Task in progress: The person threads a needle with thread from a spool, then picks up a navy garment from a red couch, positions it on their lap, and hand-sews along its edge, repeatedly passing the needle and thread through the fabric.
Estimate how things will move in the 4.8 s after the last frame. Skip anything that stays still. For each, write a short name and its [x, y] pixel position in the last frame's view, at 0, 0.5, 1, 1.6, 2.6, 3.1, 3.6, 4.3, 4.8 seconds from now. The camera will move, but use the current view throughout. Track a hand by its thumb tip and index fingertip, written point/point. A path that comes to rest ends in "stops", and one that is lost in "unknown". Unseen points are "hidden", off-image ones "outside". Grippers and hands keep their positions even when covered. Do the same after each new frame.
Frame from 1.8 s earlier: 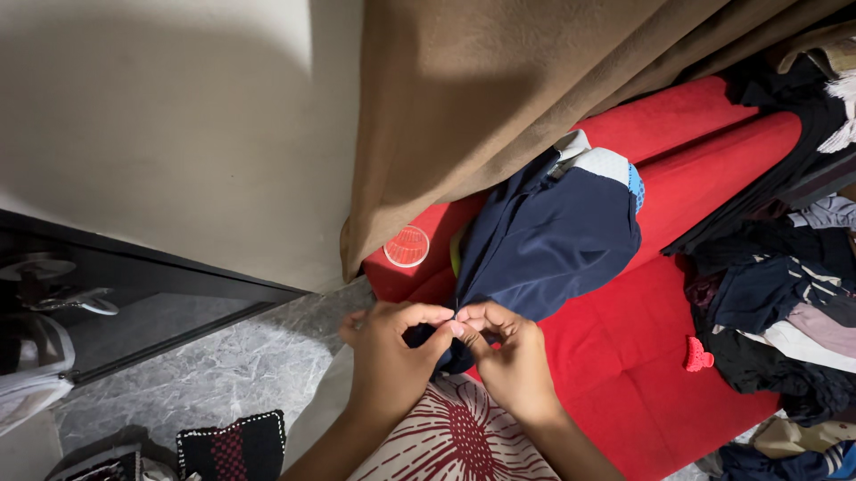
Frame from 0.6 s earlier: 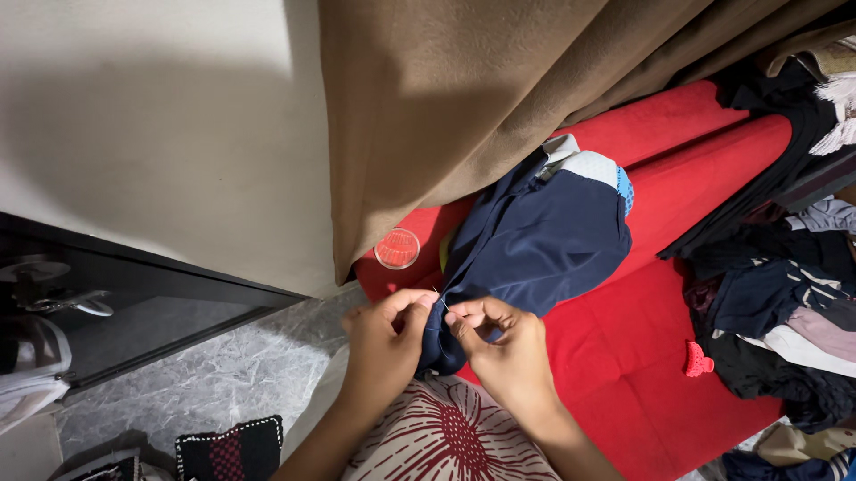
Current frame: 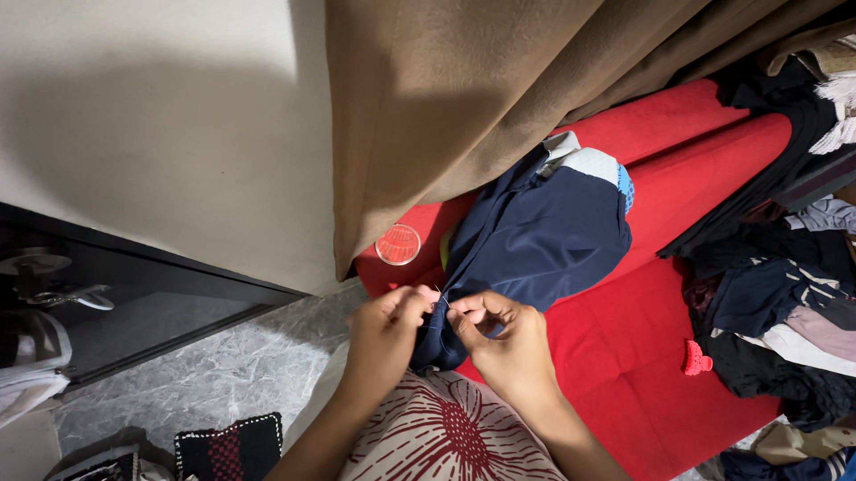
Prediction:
navy garment: [532, 243] [533, 245] [559, 234] [550, 234] [545, 241] [553, 236] [508, 270] [512, 264] [513, 256]
sewing needle with thread: [441, 295] [441, 299] [443, 298] [445, 275] [434, 248] [465, 194] [470, 203] [494, 173] [505, 141]
left hand: [421, 293]/[435, 294] [438, 306]/[435, 305] [439, 301]/[437, 302] [441, 295]/[439, 293] [430, 282]/[428, 278] [430, 289]/[428, 289] [439, 336]/[432, 291] [426, 333]/[411, 322] [418, 344]/[403, 328]
right hand: [454, 316]/[453, 313] [453, 315]/[455, 310] [455, 281]/[457, 263] [450, 258]/[443, 261] [432, 257]/[435, 260] [457, 197]/[454, 206] [451, 224]/[451, 220] [470, 222]/[474, 216] [487, 165]/[488, 166]

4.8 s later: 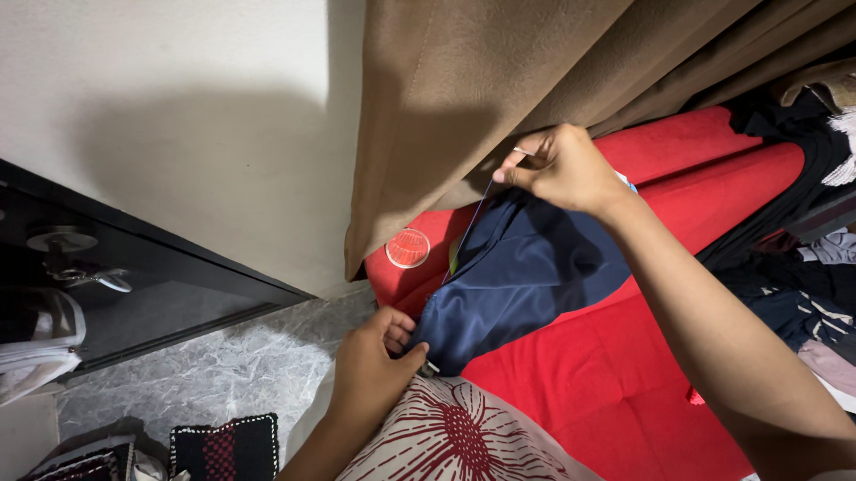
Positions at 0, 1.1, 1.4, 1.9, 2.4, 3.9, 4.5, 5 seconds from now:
navy garment: [524, 265] [526, 264] [528, 263] [526, 263] [549, 225] [554, 229] [546, 245] [532, 253]
sewing needle with thread: [523, 151] [566, 128] [582, 125] [585, 134] [468, 265] [447, 263] [462, 278] [557, 242]
left hand: [425, 347]/[411, 330] [446, 313]/[438, 317] [440, 328]/[429, 326] [436, 330]/[433, 316] [439, 321]/[437, 312] [446, 313]/[436, 299] [445, 321]/[444, 306] [444, 286]/[441, 303]
right hand: [503, 174]/[505, 175] [556, 145]/[566, 143] [573, 138]/[579, 134] [566, 150]/[590, 141] [456, 286]/[443, 284] [450, 255]/[443, 257] [479, 285]/[472, 276] [578, 251]/[566, 251]

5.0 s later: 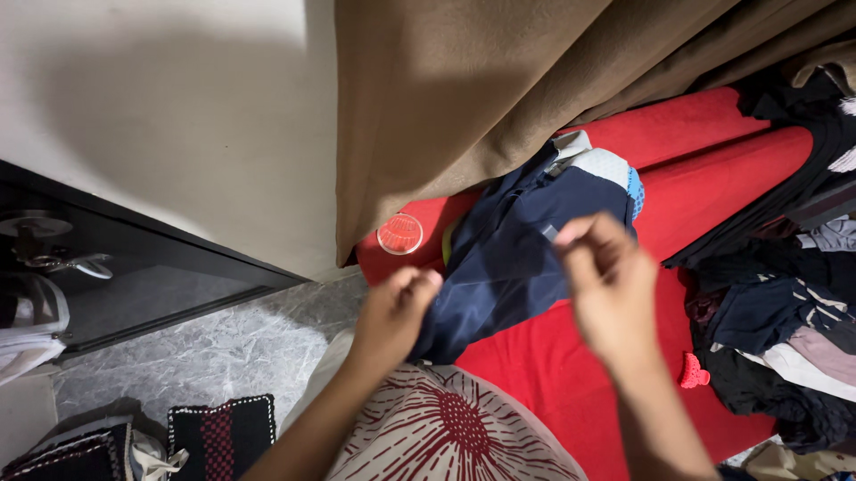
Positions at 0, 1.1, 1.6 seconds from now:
sewing needle with thread: [550, 234] [454, 308] [448, 307]
left hand: [435, 278]/[432, 295] [434, 314]/[437, 297] [436, 308]/[438, 302]
right hand: [571, 242]/[558, 242] [463, 323]/[465, 319] [458, 324]/[461, 317]

